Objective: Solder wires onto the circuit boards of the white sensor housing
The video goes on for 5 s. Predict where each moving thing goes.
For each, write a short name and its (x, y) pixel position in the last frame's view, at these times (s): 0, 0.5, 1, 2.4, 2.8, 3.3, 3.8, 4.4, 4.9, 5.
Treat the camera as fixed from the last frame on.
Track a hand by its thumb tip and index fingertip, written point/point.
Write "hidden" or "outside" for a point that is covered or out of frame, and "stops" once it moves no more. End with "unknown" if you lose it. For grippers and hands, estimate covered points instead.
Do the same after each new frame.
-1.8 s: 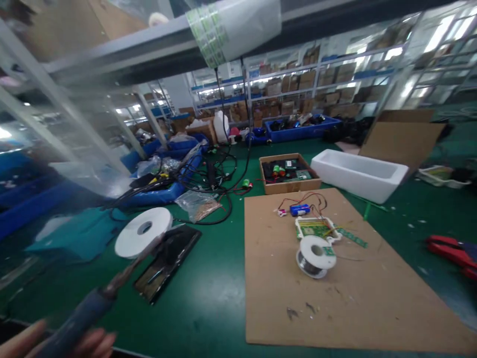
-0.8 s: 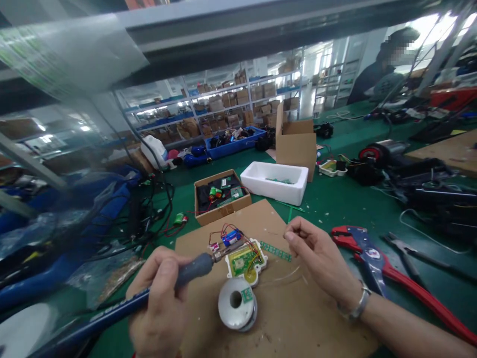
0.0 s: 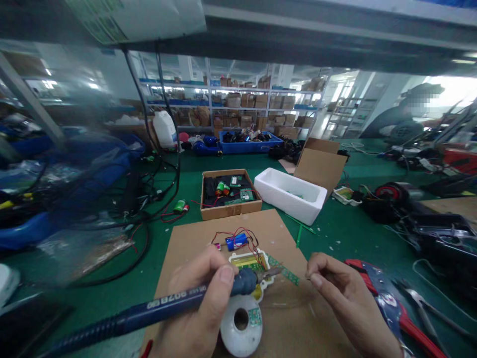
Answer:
blue soldering iron: (183, 300) (184, 304) (179, 296) (188, 309) (188, 309) (187, 310) (180, 303) (187, 310) stops
left hand: (225, 263)/(228, 290) (230, 268)/(229, 294) (231, 263)/(238, 274) (241, 273)/(235, 301) (242, 273)/(234, 302) (240, 274)/(234, 302) (239, 265)/(243, 267) (243, 279)/(236, 301) (244, 276)/(238, 297) (245, 278)/(239, 299)

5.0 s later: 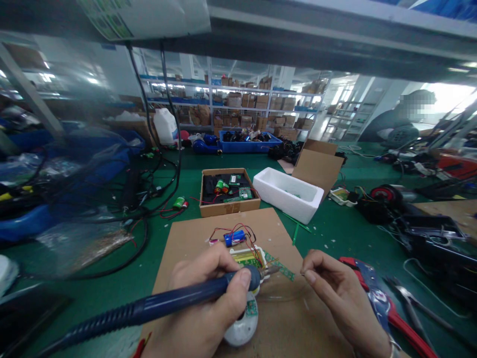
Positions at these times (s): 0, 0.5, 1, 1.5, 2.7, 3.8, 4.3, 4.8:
blue soldering iron: (188, 296) (187, 299) (186, 299) (186, 300) (185, 301) (186, 301) (178, 286) (187, 285)
left hand: (242, 269)/(237, 289) (241, 270)/(235, 292) (241, 272)/(235, 293) (241, 273)/(234, 295) (240, 270)/(234, 293) (244, 270)/(236, 290) (228, 256)/(222, 275) (233, 260)/(228, 280)
right hand: (302, 268)/(304, 279) (303, 269)/(306, 280) (302, 267)/(304, 278) (302, 269)/(305, 279) (302, 270)/(305, 280) (301, 270)/(302, 279) (303, 263)/(304, 273) (297, 260)/(297, 269)

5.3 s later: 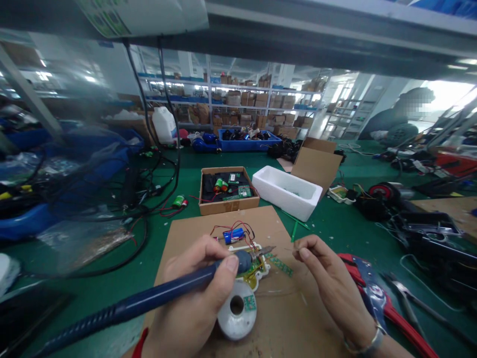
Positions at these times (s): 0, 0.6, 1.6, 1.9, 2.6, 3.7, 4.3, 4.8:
blue soldering iron: (181, 284) (262, 273) (248, 263) (242, 271) (182, 279) (182, 284) stops
thin silver solder wire: (303, 275) (316, 294) (320, 298) (333, 306) (298, 276) (293, 276) stops
left hand: (229, 254)/(224, 270) (265, 261)/(280, 256) (249, 246)/(260, 242) (251, 246)/(260, 242) (215, 247)/(216, 261) (221, 259)/(220, 268) (221, 257)/(221, 268) (222, 261)/(223, 270)
right hand: (300, 247)/(298, 255) (300, 248)/(294, 247) (300, 253)/(294, 255) (311, 247)/(310, 260) (291, 247)/(290, 255) (284, 247)/(285, 258) stops

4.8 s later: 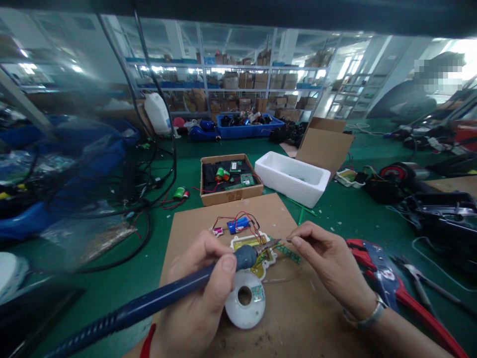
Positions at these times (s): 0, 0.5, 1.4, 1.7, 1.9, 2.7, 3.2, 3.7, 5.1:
blue soldering iron: (186, 285) (186, 286) (195, 283) (196, 284) (195, 284) (196, 283) (194, 285) (224, 282) (250, 261)
thin silver solder wire: (302, 266) (309, 269) (311, 274) (312, 275) (311, 276) (312, 275) (313, 273) (317, 272) (318, 276)
left hand: (226, 256)/(227, 264) (225, 254)/(227, 262) (239, 254)/(238, 265) (238, 253)/(236, 263) (240, 255)/(238, 266) (238, 256)/(237, 268) (232, 256)/(234, 263) (254, 247)/(266, 242) (255, 245)/(265, 235)
right hand: (292, 237)/(292, 247) (297, 232)/(295, 241) (296, 240)/(298, 248) (294, 240)/(296, 247) (295, 240)/(297, 248) (293, 240)/(296, 247) (295, 235)/(298, 243) (308, 231)/(305, 240) (305, 236)/(303, 244)

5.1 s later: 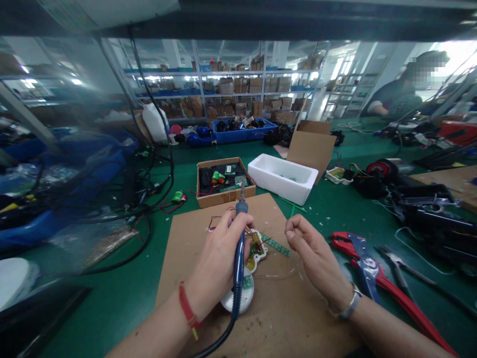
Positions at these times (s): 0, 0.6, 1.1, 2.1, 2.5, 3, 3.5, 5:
blue soldering iron: (239, 254) (176, 302) (185, 304) (188, 306) (188, 306) (188, 307) (178, 303) (186, 299)
thin silver solder wire: (300, 264) (280, 267) (278, 269) (279, 269) (278, 269) (278, 270) (278, 262) (277, 267)
left hand: (244, 239)/(253, 230) (208, 266)/(212, 272) (222, 270)/(223, 273) (224, 269)/(226, 274) (225, 269)/(227, 274) (224, 270)/(226, 275) (214, 265)/(216, 269) (224, 264)/(223, 268)
right hand: (288, 229)/(287, 237) (281, 238)/(285, 243) (280, 238)/(285, 244) (278, 238)/(284, 244) (278, 238)/(284, 244) (278, 239)/(284, 245) (284, 230)/(287, 234) (278, 235)/(282, 237)

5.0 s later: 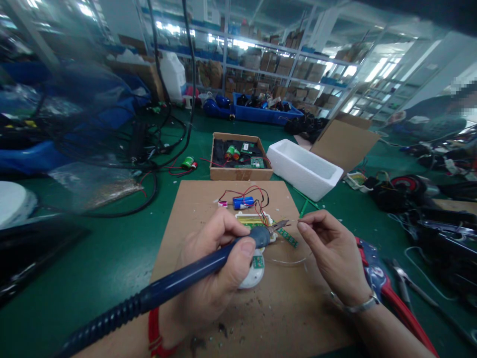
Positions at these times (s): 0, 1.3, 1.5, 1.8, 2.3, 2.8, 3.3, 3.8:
blue soldering iron: (205, 266) (206, 258) (207, 258) (207, 259) (204, 260) (192, 254) (167, 248) (161, 264)
thin silver solder wire: (309, 256) (310, 254) (310, 255) (310, 256) (312, 253) (333, 292) (333, 292) hidden
left hand: (251, 239)/(247, 242) (246, 233)/(244, 237) (247, 236)/(245, 241) (249, 234)/(245, 240) (244, 234)/(242, 235) (225, 227)/(226, 207) (195, 223)/(201, 212) (191, 241)/(197, 232)
right hand: (299, 224)/(301, 227) (298, 221)/(301, 222) (298, 222)/(300, 223) (295, 222)/(298, 223) (302, 218)/(304, 219) (323, 228)/(322, 224) (287, 241)/(289, 237) (293, 237)/(294, 227)

